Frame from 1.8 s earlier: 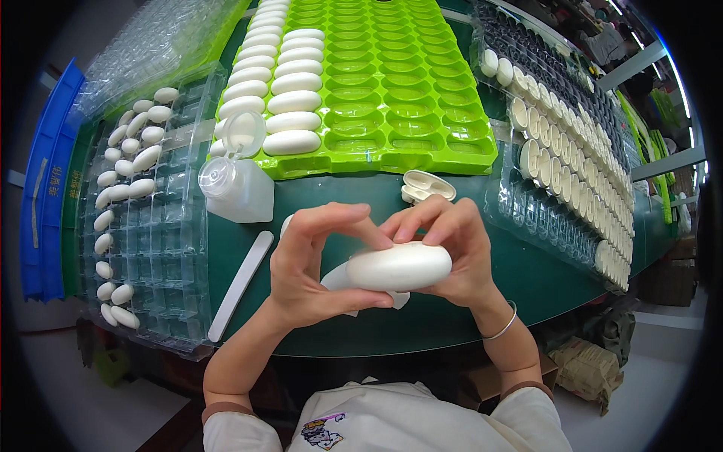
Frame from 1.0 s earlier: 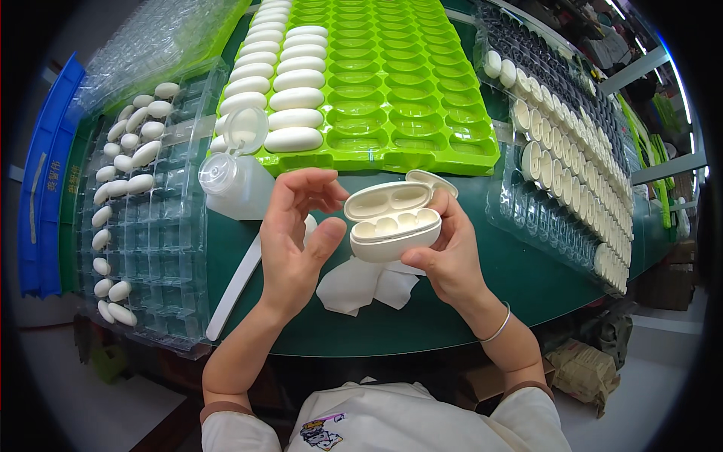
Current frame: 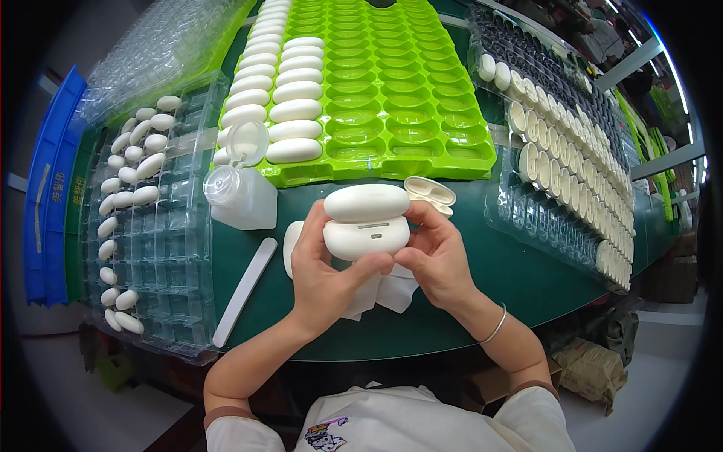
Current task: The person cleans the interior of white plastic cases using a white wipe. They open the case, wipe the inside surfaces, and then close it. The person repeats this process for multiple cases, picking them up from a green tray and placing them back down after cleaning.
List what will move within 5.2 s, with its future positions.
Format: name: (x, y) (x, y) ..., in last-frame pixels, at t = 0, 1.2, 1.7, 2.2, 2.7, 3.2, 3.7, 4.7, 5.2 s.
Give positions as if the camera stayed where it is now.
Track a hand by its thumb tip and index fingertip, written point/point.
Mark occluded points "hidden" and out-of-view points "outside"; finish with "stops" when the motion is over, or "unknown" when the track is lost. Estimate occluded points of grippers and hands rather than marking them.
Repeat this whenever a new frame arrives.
white oval earbud case: (366, 223) (401, 253) (351, 223) (409, 240) (413, 244) (406, 230) (401, 234) (379, 234) (353, 217)
left hand: (395, 258)/(359, 207) (421, 273)/(383, 270) (377, 244)/(352, 230) (398, 276)/(343, 233) (400, 283)/(357, 214) (393, 273)/(346, 234) (388, 268)/(394, 262) (388, 250)/(382, 192) (326, 190)/(378, 190)
right hand: (395, 254)/(390, 206) (433, 196)/(406, 224) (376, 264)/(384, 221) (388, 275)/(419, 224) (390, 288)/(409, 222) (390, 271)/(416, 226) (399, 275)/(418, 235) (387, 236)/(389, 236) (421, 203)/(392, 238)

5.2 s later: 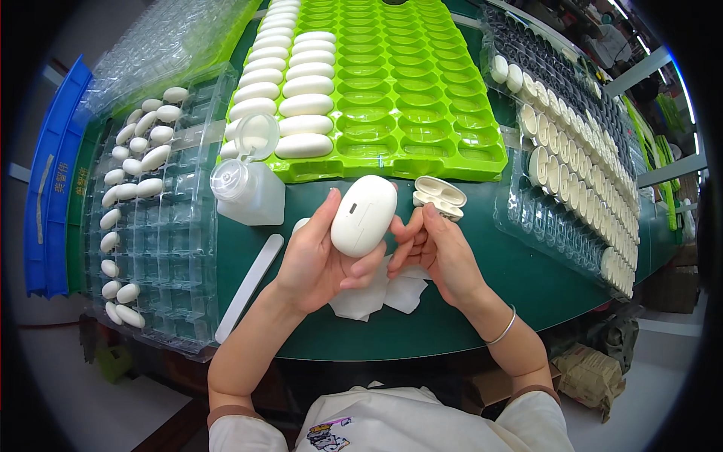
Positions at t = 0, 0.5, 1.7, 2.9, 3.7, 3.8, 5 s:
white oval earbud case: (363, 216) (372, 217) (394, 218) (403, 224) (392, 230) (388, 231) (311, 18)
white wipe cloth: (376, 293) (376, 293) (144, 160) (392, 194) (377, 183) (355, 187) (395, 241)
left hand: (336, 187)/(389, 189) (354, 216)/(364, 171) (168, 200)/(163, 191) (397, 207)/(391, 191) (373, 189)/(379, 190) (349, 181)/(362, 185) (392, 244)/(396, 218)
right hand: (431, 203)/(401, 238) (389, 252)/(390, 205) (401, 230)/(394, 195) (393, 250)/(400, 199) (385, 259)/(392, 206) (395, 253)/(391, 207) (323, 32)/(319, 15)

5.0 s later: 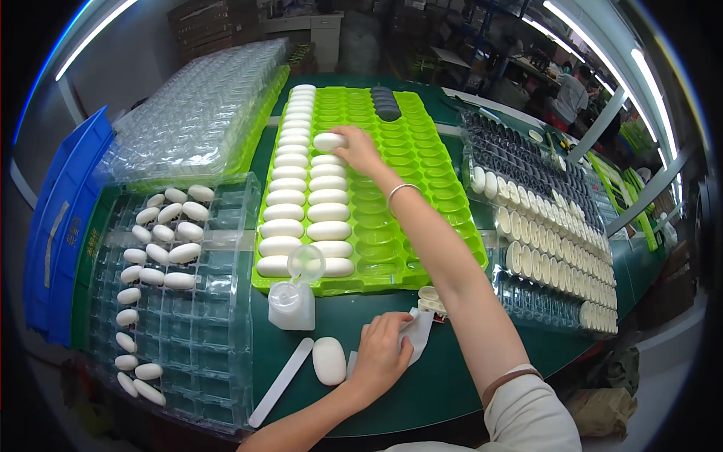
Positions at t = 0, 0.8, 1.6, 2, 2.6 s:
white wipe cloth: (407, 337) (394, 340) (395, 357) stops
white lidless case shell: (587, 315) (596, 312) (412, 348) (414, 349) (424, 352)
left hand: (406, 339)/(408, 320) (402, 338)/(404, 316) (369, 317)/(382, 349) (364, 317)/(391, 351) (376, 328)/(398, 354)
right hand: (337, 153)/(333, 136) (584, 315)/(592, 317) (415, 362)/(412, 338) (422, 371)/(425, 348) (441, 350)/(432, 355)

